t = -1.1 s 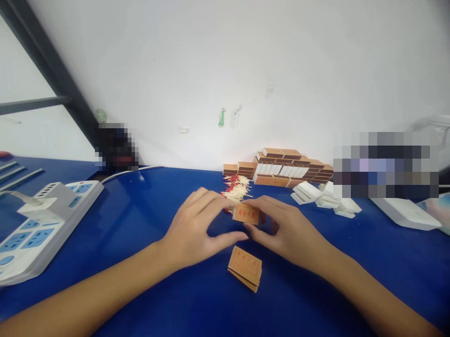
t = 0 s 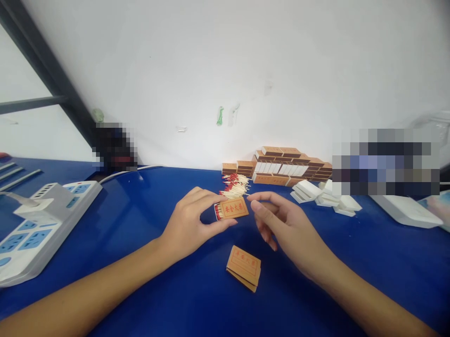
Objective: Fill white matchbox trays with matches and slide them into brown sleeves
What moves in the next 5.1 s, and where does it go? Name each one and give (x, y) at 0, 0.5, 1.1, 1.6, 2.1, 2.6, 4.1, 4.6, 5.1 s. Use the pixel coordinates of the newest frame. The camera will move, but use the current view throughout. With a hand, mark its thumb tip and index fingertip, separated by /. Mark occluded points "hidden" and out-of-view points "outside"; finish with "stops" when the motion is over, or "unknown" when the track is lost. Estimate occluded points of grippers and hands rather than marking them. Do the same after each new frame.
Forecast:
brown matchbox sleeve: (233, 208) (241, 209) (256, 194) (278, 179) (297, 173) (323, 157) hidden (323, 162) (319, 164)
white matchbox tray: (219, 212) (225, 213) (227, 207) (228, 211) stops
bunch of red-tipped matches: (219, 211) (225, 213) (228, 206) (229, 209) stops
left hand: (236, 223)/(232, 202) (235, 225)/(231, 203) (229, 216)/(226, 199) (231, 222)/(226, 202) stops
right hand: (248, 204)/(244, 205) (248, 201)/(253, 217) (263, 188)/(269, 203) (281, 177)/(286, 187) (309, 168)/(314, 178) (329, 159)/(336, 171) unknown

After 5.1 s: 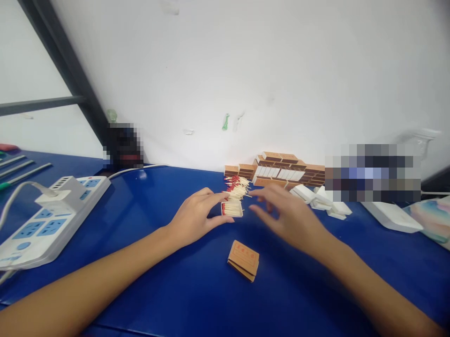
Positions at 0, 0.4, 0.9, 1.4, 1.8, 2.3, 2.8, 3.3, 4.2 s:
brown matchbox sleeve: (243, 257) (243, 257) (243, 257) (243, 257) (243, 257) (243, 257) (243, 257) (243, 257) (253, 237)
white matchbox tray: (232, 210) (232, 208) (233, 209) (231, 216) (233, 208) (243, 195) (290, 201) (294, 206) (294, 206)
left hand: (233, 220)/(230, 196) (232, 219)/(231, 193) (234, 221)/(234, 196) (232, 224)/(229, 215) (230, 221)/(233, 196) (235, 221)/(235, 190) (235, 214)/(235, 195) (236, 215)/(232, 196) (237, 216)/(236, 201)
right hand: (257, 204)/(249, 195) (244, 215)/(238, 204) (246, 217)/(242, 207) (243, 222)/(240, 218) (241, 206)/(242, 211) (251, 193)/(264, 206) (295, 211)/(304, 214) (248, 267)/(254, 246) (251, 248)/(253, 237)

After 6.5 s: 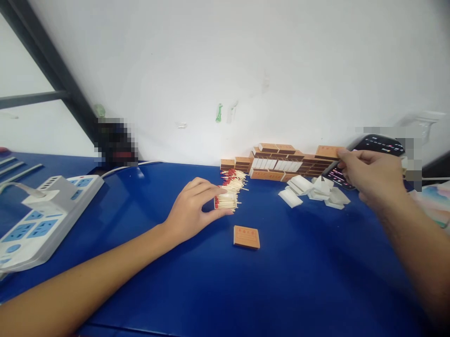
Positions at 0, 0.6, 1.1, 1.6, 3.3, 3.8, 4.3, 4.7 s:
brown matchbox sleeve: (328, 153) (317, 153) (313, 154) (315, 152) (309, 154) stops
white matchbox tray: (226, 202) (227, 204) (227, 208) (228, 208) (229, 205) (227, 206) (229, 206) (230, 212)
left hand: (233, 213)/(229, 194) (234, 217)/(230, 196) (235, 219)/(232, 199) (235, 220)/(233, 199) (235, 218)/(232, 197) (235, 218)/(232, 197) (236, 220)/(232, 197) (236, 222)/(234, 199)
right hand: (338, 151)/(337, 162) (322, 155)/(323, 162) (317, 156)/(320, 162) (319, 155)/(319, 163) unknown

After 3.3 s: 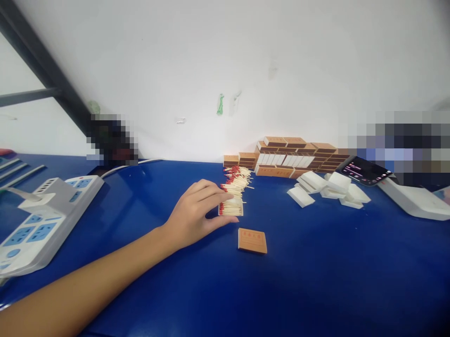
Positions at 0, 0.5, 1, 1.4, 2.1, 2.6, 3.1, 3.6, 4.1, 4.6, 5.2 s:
white matchbox tray: (231, 208) (231, 209) (233, 209) (234, 214) (236, 209) (235, 203) (243, 199) (281, 165) (334, 146) (348, 160) (328, 175)
left hand: (238, 222)/(235, 199) (238, 222)/(235, 199) (240, 224)/(236, 199) (240, 227)/(237, 201) (235, 220)/(237, 202) (233, 213)/(236, 197) (242, 227)/(243, 192) (238, 231)/(246, 197) (232, 213)/(238, 192) (231, 211)/(235, 193) (234, 213)/(238, 201)

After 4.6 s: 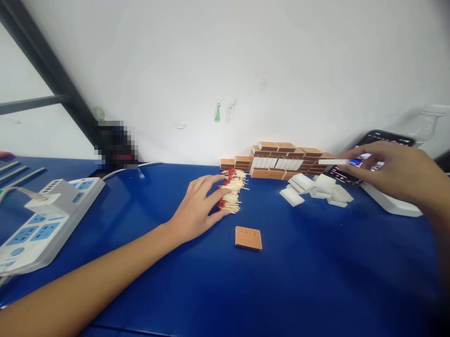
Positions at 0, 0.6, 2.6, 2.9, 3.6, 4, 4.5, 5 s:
brown matchbox sleeve: (248, 238) (248, 238) (344, 139) (331, 150) (324, 151) (312, 154) stops
white matchbox tray: (333, 162) (316, 175) stops
left hand: (227, 209)/(231, 192) (230, 210)/(234, 199) (235, 225)/(235, 205) (236, 229)/(237, 209) (235, 225)/(235, 205) (234, 227)/(234, 207) (230, 224)/(230, 213) (229, 222)/(236, 197)
right hand: (340, 166)/(342, 161) (308, 173)/(306, 168) (351, 138)/(351, 152) (334, 145)/(342, 151) (330, 147)/(340, 152) (248, 222)/(240, 212) (244, 224)/(237, 220) (237, 211)/(239, 217)

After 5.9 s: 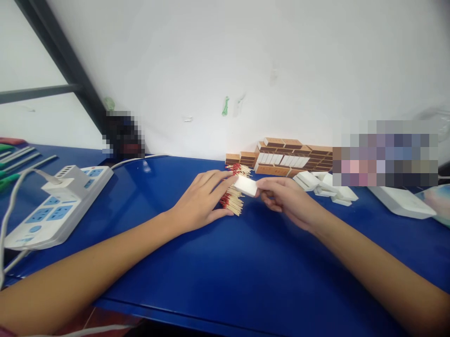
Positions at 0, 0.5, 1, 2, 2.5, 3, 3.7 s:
white matchbox tray: (246, 185) (283, 170) (337, 151) hidden hidden hidden hidden
left hand: (235, 214)/(239, 179) (234, 215)/(240, 187) (234, 215)/(240, 190) (227, 215)/(241, 198) (227, 215)/(242, 198) (227, 213)/(240, 196) (226, 213)/(241, 195)
right hand: (253, 183)/(256, 196) (292, 178)/(292, 177) (339, 162)/(345, 165) (250, 163)/(245, 160) (230, 158)/(221, 158) (225, 161)/(224, 164) (229, 163)/(225, 165)

